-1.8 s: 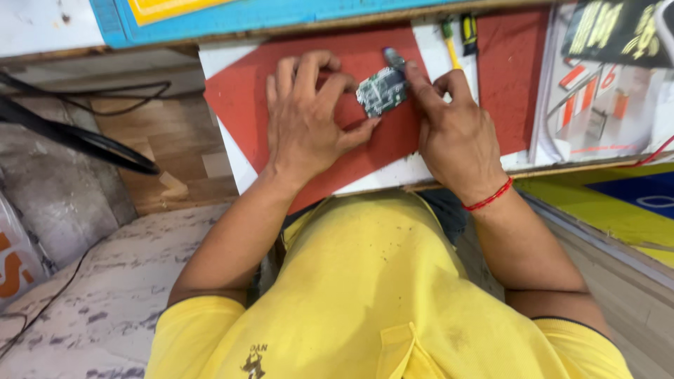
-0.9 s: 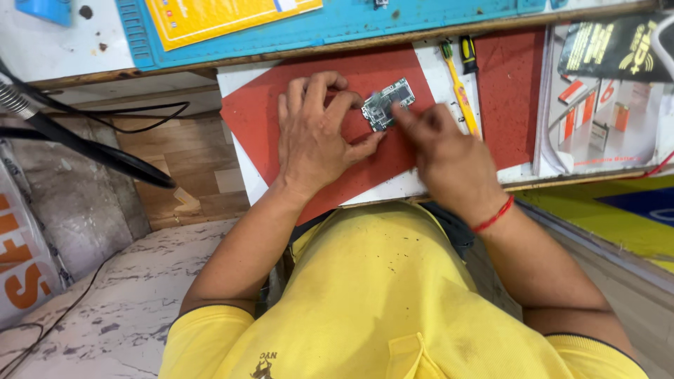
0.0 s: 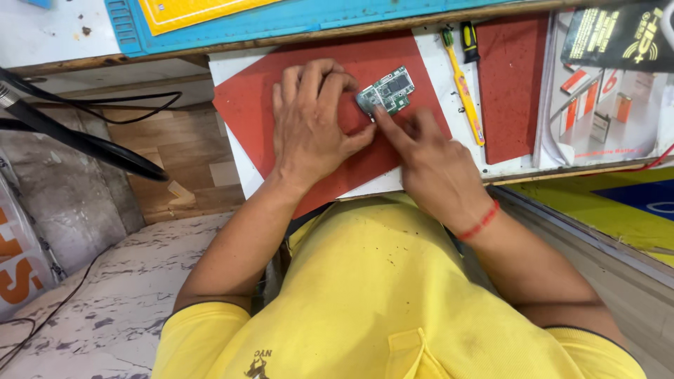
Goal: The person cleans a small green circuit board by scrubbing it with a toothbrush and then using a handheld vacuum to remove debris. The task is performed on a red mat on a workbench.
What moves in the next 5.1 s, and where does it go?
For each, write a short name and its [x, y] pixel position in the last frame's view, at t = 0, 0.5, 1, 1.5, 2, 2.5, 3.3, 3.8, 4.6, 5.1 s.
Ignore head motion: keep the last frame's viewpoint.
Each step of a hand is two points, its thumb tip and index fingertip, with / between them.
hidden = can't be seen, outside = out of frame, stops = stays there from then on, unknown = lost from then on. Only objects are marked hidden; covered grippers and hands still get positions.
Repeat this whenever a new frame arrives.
purple and green toothbrush: [394, 126] [402, 109] [407, 120] [428, 109] [456, 98] [437, 129] [463, 148] [508, 102] stops
black hot-air wand with hose: [5, 95] [5, 95] [5, 95] [5, 95] [86, 83] [170, 71] [218, 161] [233, 139] [246, 152] [243, 145]
left hand: [370, 129]/[351, 87] [367, 130]/[347, 94] [370, 129]/[350, 95] [375, 132]/[347, 102] unknown
right hand: [411, 146]/[381, 107] [417, 134]/[392, 94] [425, 139]/[401, 98] [434, 122]/[430, 83] [459, 112]/[474, 88] [398, 142]/[438, 111] [374, 140]/[396, 101] [460, 99]/[469, 70] [404, 105]/[392, 68] [399, 100]/[390, 71]

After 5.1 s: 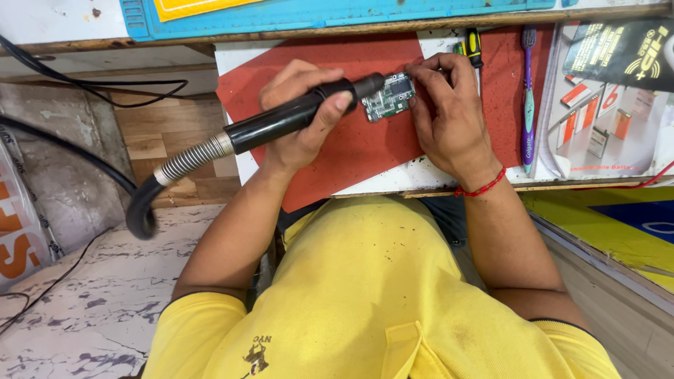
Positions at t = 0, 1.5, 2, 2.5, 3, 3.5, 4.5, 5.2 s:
black hot-air wand with hose: [265, 126] [263, 147] [280, 147] [273, 138] [279, 141] [274, 140] [280, 147] [269, 144]
left hand: [349, 106]/[345, 80] [340, 105]/[334, 88] [355, 114]/[347, 94] [358, 107]/[345, 89] [359, 108]/[345, 84] [355, 108]/[341, 85] [364, 110]/[347, 89] [352, 103]/[337, 85]
right hand: [414, 97]/[408, 68] [412, 95]/[400, 61] [415, 92]/[405, 64] [418, 90]/[408, 63] [417, 88]/[405, 60] stops

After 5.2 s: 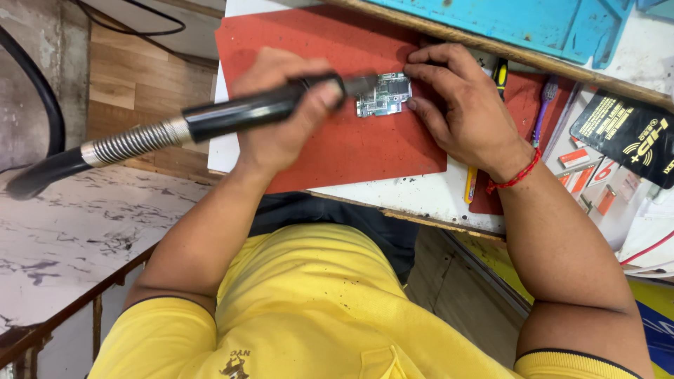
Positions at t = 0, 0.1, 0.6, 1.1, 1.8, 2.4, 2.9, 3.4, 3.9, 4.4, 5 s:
black hot-air wand with hose: [230, 117] [227, 111] [229, 113] [225, 109] [227, 114] [238, 127] [235, 133] [235, 124] [248, 140] [245, 142] [242, 129]
left hand: [337, 100]/[327, 76] [334, 90]/[325, 70] [333, 94]/[324, 69] [331, 93]/[325, 74] [337, 97]/[328, 71] [346, 116]/[338, 85] [348, 119]/[337, 87] [349, 116]/[335, 83] [355, 131]/[342, 92] [355, 128]/[341, 88] [353, 115]/[339, 79]

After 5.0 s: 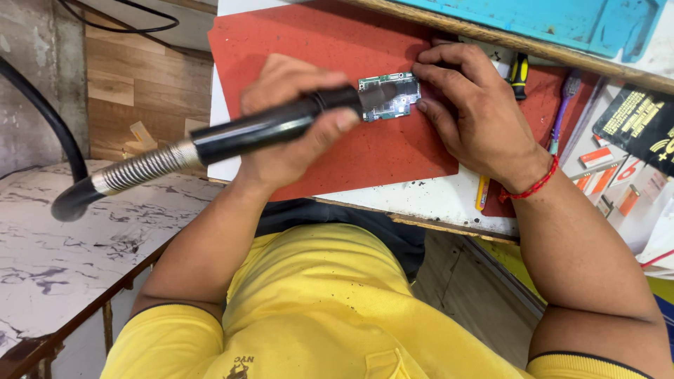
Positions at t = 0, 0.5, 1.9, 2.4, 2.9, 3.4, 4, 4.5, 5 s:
black hot-air wand with hose: [238, 136] [246, 139] [252, 145] [246, 138] [243, 132] [239, 130] stops
left hand: [356, 118]/[340, 79] [358, 123]/[343, 84] [358, 131]/[348, 92] [356, 125]/[345, 85] [359, 126]/[345, 80] [358, 119]/[343, 76] [356, 124]/[345, 81] [355, 118]/[338, 79] [353, 116]/[338, 78]

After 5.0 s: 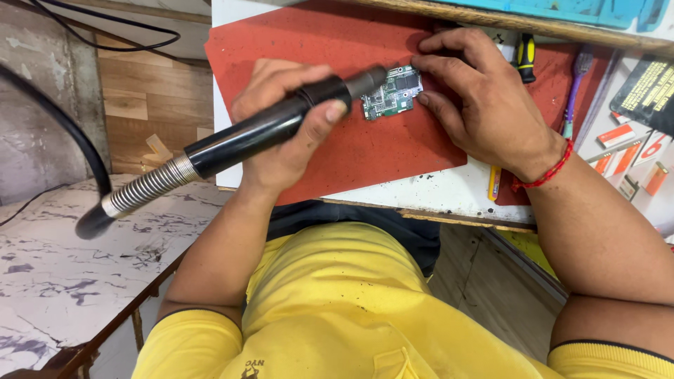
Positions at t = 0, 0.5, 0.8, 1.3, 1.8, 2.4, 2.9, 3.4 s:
black hot-air wand with hose: [234, 144] [238, 151] [241, 155] [236, 152] [233, 152] [241, 153] [243, 150] [268, 161]
left hand: [350, 118]/[332, 80] [353, 123]/[334, 84] [354, 130]/[337, 89] [351, 130]/[336, 90] [353, 129]/[338, 91] [345, 125]/[330, 91] [347, 126]/[334, 92] [368, 151]/[356, 122]
right hand: [422, 99]/[414, 59] [422, 97]/[414, 61] [422, 97]/[416, 62] [422, 94]/[418, 61] [423, 94]/[417, 58] [425, 91]/[419, 60] [426, 92]/[418, 58] [429, 123]/[419, 86]

